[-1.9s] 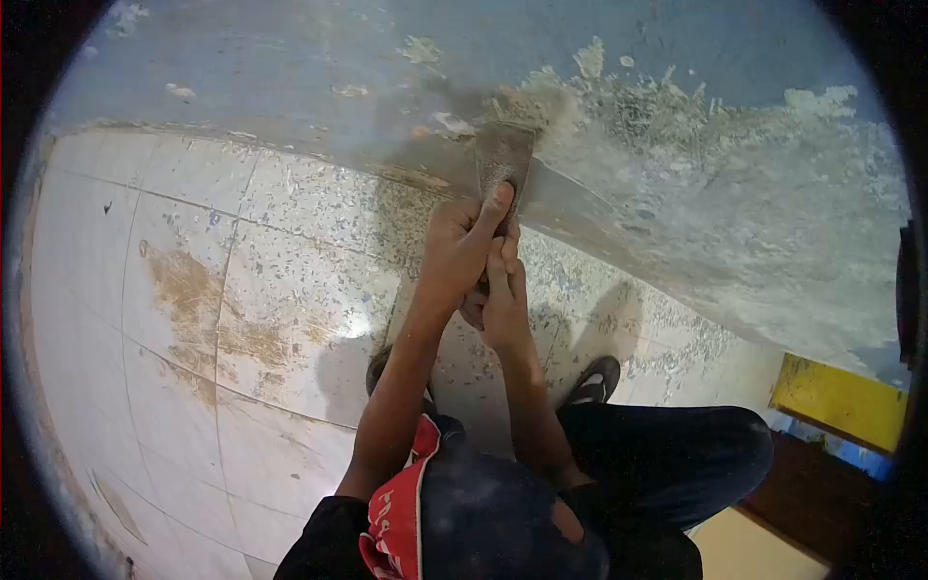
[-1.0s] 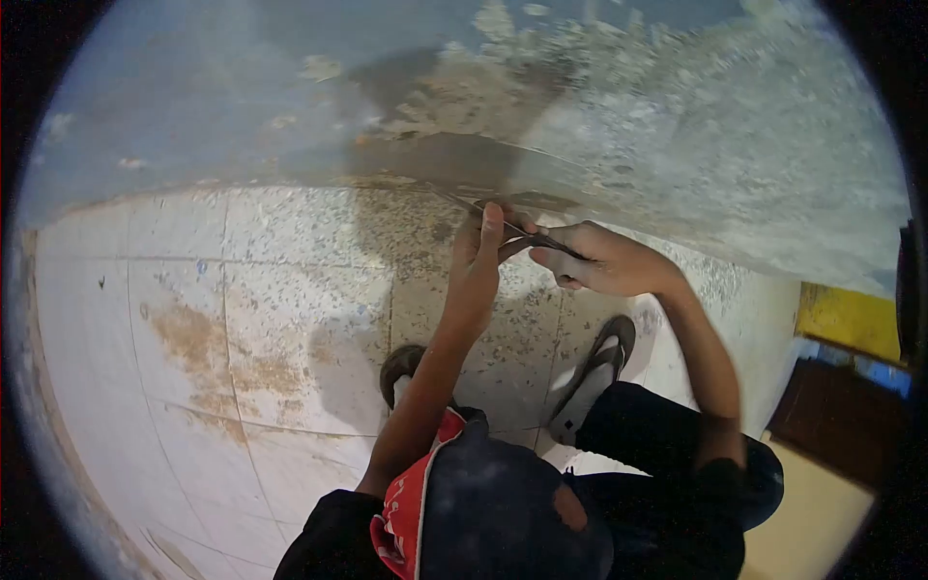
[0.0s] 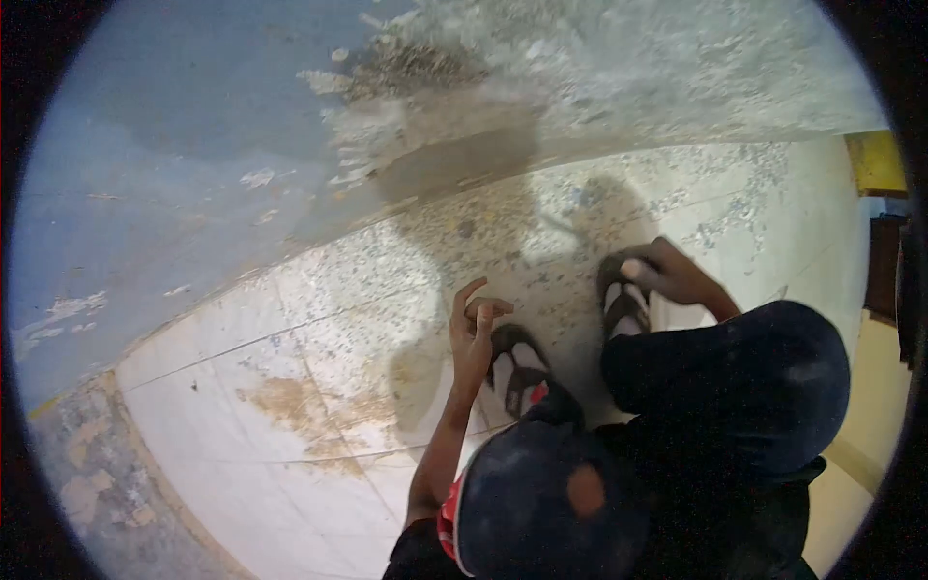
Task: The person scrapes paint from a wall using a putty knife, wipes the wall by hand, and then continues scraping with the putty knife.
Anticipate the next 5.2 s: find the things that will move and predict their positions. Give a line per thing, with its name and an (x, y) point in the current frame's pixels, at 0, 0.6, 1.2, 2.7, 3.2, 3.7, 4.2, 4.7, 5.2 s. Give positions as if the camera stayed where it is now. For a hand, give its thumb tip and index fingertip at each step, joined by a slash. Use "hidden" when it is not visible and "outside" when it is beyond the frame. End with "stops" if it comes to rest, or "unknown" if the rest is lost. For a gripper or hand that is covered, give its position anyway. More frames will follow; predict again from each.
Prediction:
metal putty knife with black handle: (626, 271) (595, 285) (508, 265) (756, 155) (599, 140) (612, 158) (507, 159) (620, 161) (518, 167)
left hand: (496, 304)/(490, 281) (443, 249)/(376, 253) (362, 370)/(366, 352) (710, 87)/(714, 11) (571, 143)/(633, 156) (588, 147)/(636, 174) (461, 159)/(530, 162) (598, 150)/(641, 182) (477, 165)/(540, 164)
right hand: (626, 266)/(618, 264) (619, 298)/(611, 302) (517, 289)/(530, 300) (796, 180)/(770, 122) (671, 208)/(673, 209) (645, 198)/(648, 199) (572, 191)/(588, 184) (655, 208)/(661, 204) (586, 195)/(594, 188)

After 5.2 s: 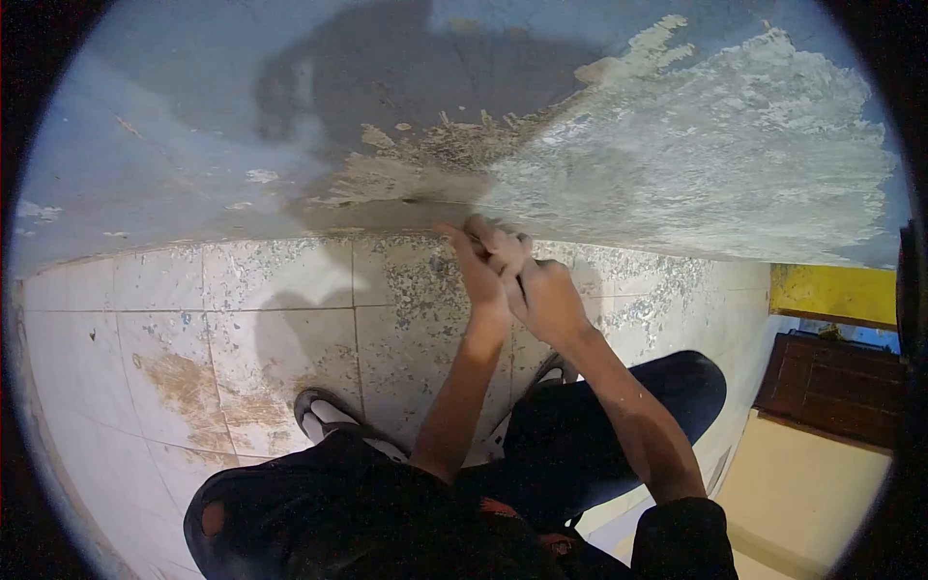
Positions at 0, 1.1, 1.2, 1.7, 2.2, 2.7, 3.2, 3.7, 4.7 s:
metal putty knife with black handle: (467, 239) (526, 251) (509, 245) (495, 222) (537, 233) (541, 171) (567, 240) (538, 240) (565, 192)
left hand: (436, 228)/(487, 245) (506, 230)/(544, 262) (486, 223)/(528, 251) (487, 211)/(502, 200) (540, 215)/(569, 265) (534, 137)/(600, 230) (571, 217)/(580, 290) (536, 212)/(540, 301) (541, 175)/(595, 265)
right hand: (513, 277)/(521, 273) (544, 293)/(551, 290) (526, 290)/(535, 286) (515, 267)/(501, 228) (550, 286)/(510, 290) (565, 272)/(524, 329) (559, 348)/(543, 332) (511, 336)/(504, 319) (583, 314)/(567, 331)

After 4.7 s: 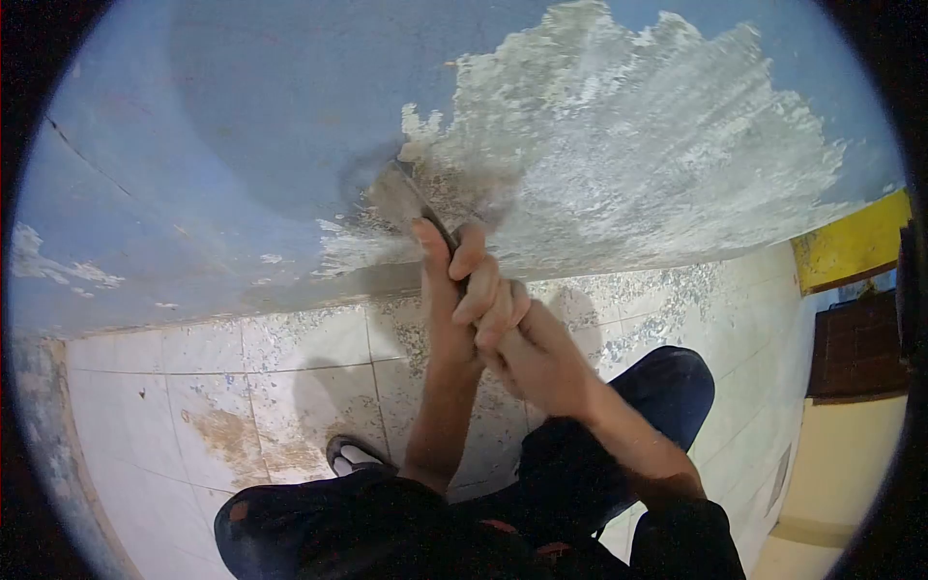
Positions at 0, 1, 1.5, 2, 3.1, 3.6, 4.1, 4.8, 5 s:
metal putty knife with black handle: (435, 232) (429, 240) (464, 237) (473, 264) (465, 241) (453, 247) (429, 239) (440, 263) (434, 248)
left hand: (406, 226)/(462, 276) (412, 221)/(459, 275) (438, 202)/(478, 269) (457, 230)/(488, 295) (449, 213)/(491, 290) (429, 212)/(485, 274) (415, 216)/(460, 276) (428, 231)/(459, 280) (428, 215)/(458, 265)
right hand: (484, 318)/(480, 335) (478, 296)/(479, 327) (500, 324)/(494, 338) (498, 334)/(480, 351) (507, 320)/(488, 316) (497, 294)/(479, 338) (475, 310)/(457, 336) (465, 337)/(453, 331) (462, 300)/(447, 332)

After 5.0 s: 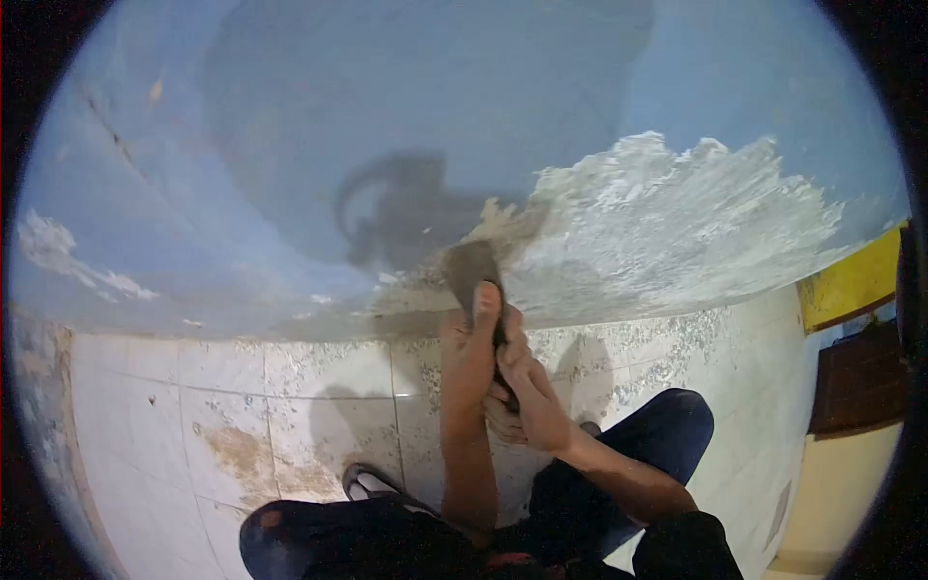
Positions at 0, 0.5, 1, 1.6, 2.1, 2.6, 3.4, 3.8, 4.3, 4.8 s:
metal putty knife with black handle: (486, 307) (747, 455) (615, 540) (617, 537) (619, 538) (678, 514) (409, 334) (366, 339) (374, 334) (379, 322)
left hand: (486, 280)/(506, 324) (710, 411)/(715, 379) (709, 436)/(693, 430) (691, 433)/(692, 423) (589, 447)/(588, 440) (507, 456)/(523, 423) (434, 348)/(434, 345) (387, 316)/(379, 350) (395, 310)/(383, 347) (407, 301)/(392, 342)
right hand: (508, 354)/(490, 380) (713, 451)/(714, 450) (611, 543)/(617, 549) (612, 541)/(624, 542) (612, 541)/(622, 549) (675, 501)/(667, 488) (395, 366)/(373, 352) (356, 369)/(344, 380) (365, 366)/(351, 387) (376, 371)/(359, 385)

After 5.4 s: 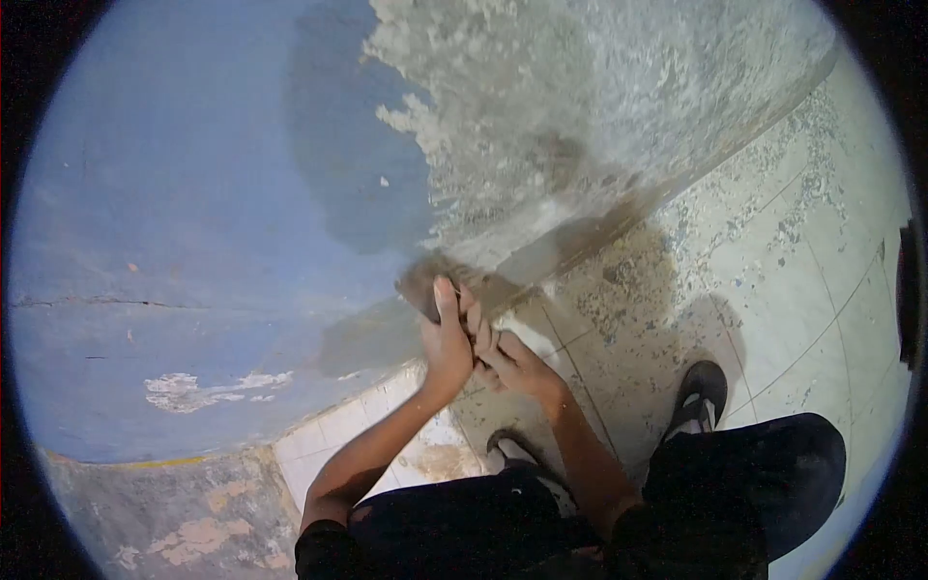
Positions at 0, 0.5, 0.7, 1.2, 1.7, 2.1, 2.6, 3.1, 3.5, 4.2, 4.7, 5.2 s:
metal putty knife with black handle: (450, 310) (433, 250) (468, 282) (462, 297) (460, 278) (481, 290) (471, 254) (459, 242) (504, 283) (540, 262) (495, 286) (477, 281)
left hand: (441, 275)/(466, 313) (432, 211)/(451, 267) (462, 243)/(484, 288) (453, 252)/(477, 295) (463, 239)/(485, 290) (480, 251)/(498, 293) (470, 214)/(490, 273) (458, 205)/(481, 265) (499, 239)/(515, 289) (543, 220)/(553, 270) (483, 244)/(509, 301) (483, 235)/(491, 296)
right hand: (481, 342)/(483, 358) (458, 311)/(457, 341) (496, 317)/(498, 346) (493, 325)/(496, 346) (493, 352)/(492, 345) (508, 334)/(508, 346) (500, 316)/(503, 344) (500, 311)/(502, 334) (526, 329)/(526, 359) (572, 291)/(565, 325) (513, 334)/(521, 358) (489, 338)/(500, 369)

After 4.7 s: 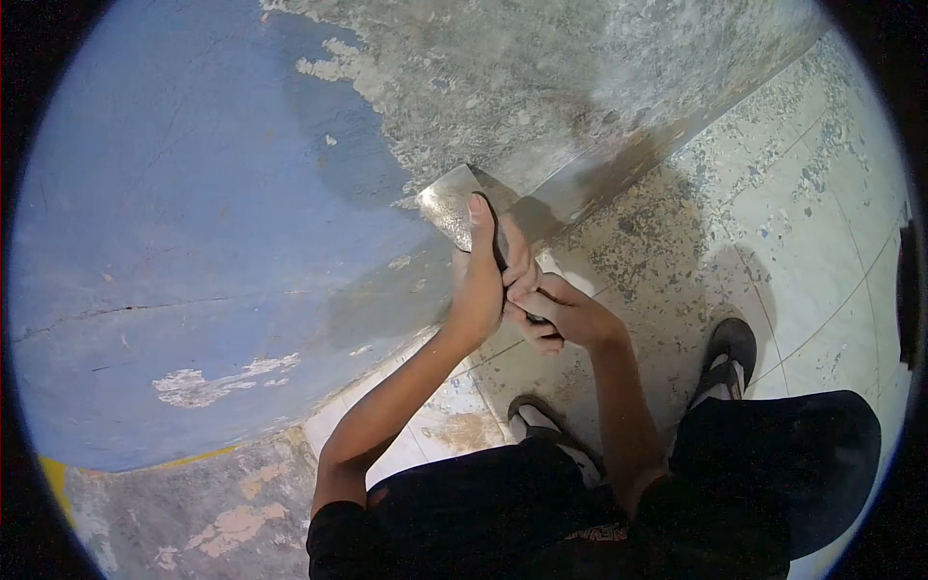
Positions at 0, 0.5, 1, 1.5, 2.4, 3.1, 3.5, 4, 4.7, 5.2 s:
metal putty knife with black handle: (487, 244) (461, 239) (360, 147) (482, 237) (488, 235) (496, 234) (461, 257) (503, 132) (458, 170) (512, 267)
left hand: (466, 197)/(503, 259) (460, 186)/(479, 254) (362, 58)/(409, 152) (477, 198)/(497, 257) (503, 198)/(516, 244) (488, 265)/(516, 240) (448, 228)/(487, 278) (507, 101)/(526, 166) (458, 133)/(498, 206) (501, 239)/(525, 279)
right hand: (514, 296)/(525, 322) (481, 303)/(497, 338) (425, 241)/(445, 285) (509, 301)/(516, 319) (516, 278)/(535, 307) (531, 272)/(547, 311) (487, 297)/(488, 345) (541, 204)/(519, 272) (497, 231)/(505, 285) (536, 283)/(532, 307)

